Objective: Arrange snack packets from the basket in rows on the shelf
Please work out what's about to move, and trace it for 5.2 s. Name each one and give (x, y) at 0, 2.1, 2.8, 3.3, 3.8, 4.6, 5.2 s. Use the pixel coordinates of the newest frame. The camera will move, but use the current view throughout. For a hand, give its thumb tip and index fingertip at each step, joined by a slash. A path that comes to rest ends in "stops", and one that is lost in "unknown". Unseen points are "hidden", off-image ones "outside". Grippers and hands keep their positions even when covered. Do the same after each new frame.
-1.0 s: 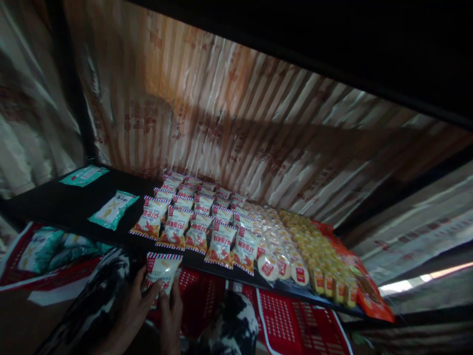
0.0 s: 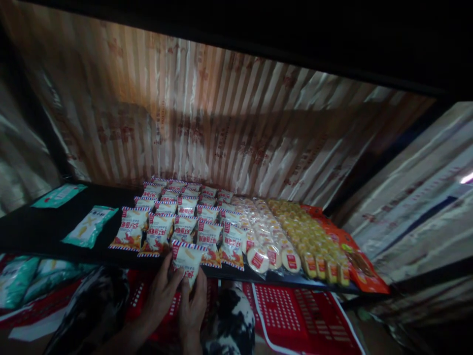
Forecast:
white and orange snack packet with striped edges: (186, 264) (205, 240) (207, 239) (208, 238) (206, 240) (185, 248) (182, 248)
right hand: (189, 279)/(196, 266) (208, 250)/(214, 240) (209, 249)/(215, 239) (208, 248)/(215, 238) (206, 252)/(213, 241) (187, 262)/(193, 248) (185, 263)/(193, 249)

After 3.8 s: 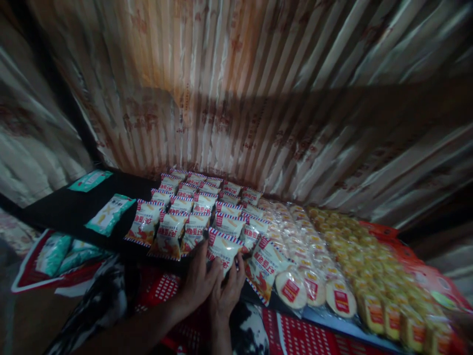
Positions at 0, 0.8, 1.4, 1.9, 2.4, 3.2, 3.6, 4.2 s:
white and orange snack packet with striped edges: (222, 252) (197, 257) (193, 257) (196, 256) (198, 250) (197, 245) stops
left hand: (216, 260)/(211, 242) (189, 264)/(184, 244) (187, 265)/(184, 245) (190, 262)/(186, 242) (191, 254)/(188, 235) (190, 251)/(187, 235) (189, 246)/(187, 230) (192, 248)/(187, 229)
right hand: (221, 268)/(230, 255) (197, 275)/(206, 258) (194, 276)/(205, 260) (196, 276)/(206, 260) (198, 266)/(205, 251) (197, 261)/(205, 246) (197, 256)/(206, 242) (198, 257)/(209, 241)

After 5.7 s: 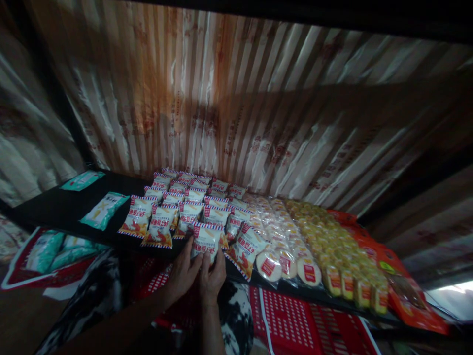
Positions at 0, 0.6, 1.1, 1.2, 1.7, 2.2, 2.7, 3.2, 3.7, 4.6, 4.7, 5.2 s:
white and orange snack packet with striped edges: (206, 243) (210, 239) (211, 237) stops
left hand: (199, 254)/(194, 236) (202, 250)/(198, 233) (205, 248)/(200, 231) (205, 248)/(201, 231) (206, 246)/(201, 229) (202, 251)/(200, 234) (206, 246)/(212, 231) stops
right hand: (208, 255)/(216, 245) (211, 252)/(221, 242) (213, 249)/(224, 238) (214, 249)/(225, 238) (215, 248)/(226, 237) (216, 247)/(226, 237) (215, 247)/(226, 237) (216, 248)/(226, 237) (224, 251)/(232, 239) (239, 251)/(256, 247) (241, 253)/(256, 247) (241, 257)/(255, 248)

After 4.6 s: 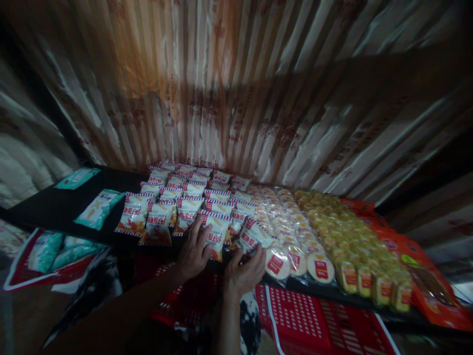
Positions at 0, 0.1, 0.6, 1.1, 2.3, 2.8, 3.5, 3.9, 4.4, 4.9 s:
white and orange snack packet with striped edges: (253, 243) (252, 242) (243, 240) (241, 236) stops
right hand: (243, 249)/(262, 244) (245, 251)/(262, 244) (245, 255)/(260, 245) (244, 249)/(250, 236) (236, 238)/(247, 229) (235, 239)/(247, 230) (235, 239)/(249, 230) (234, 239)/(245, 229) (233, 237)/(243, 228) (222, 239)/(235, 228)

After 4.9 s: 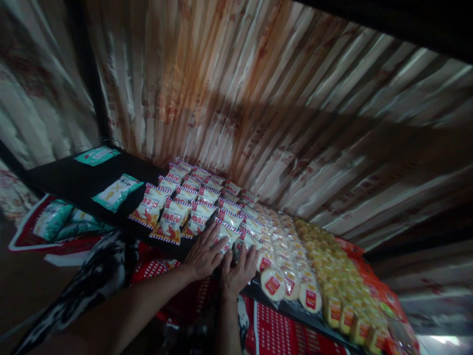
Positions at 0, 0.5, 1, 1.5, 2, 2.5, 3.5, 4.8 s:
white and orange snack packet with striped edges: (248, 248) (240, 259) stops
left hand: (220, 254)/(228, 239) (203, 265)/(212, 247) (169, 247)/(175, 230) (169, 235)/(169, 217) (173, 231)/(176, 215) (166, 229)/(169, 213) (157, 214)/(154, 199) (159, 217)/(160, 200)
right hand: (230, 251)/(245, 243) (213, 270)/(229, 258) (181, 274)/(185, 255) (175, 249)/(181, 233) (176, 249)/(182, 234) (173, 238)/(177, 222) (170, 235)/(179, 220) (170, 232)/(178, 217)

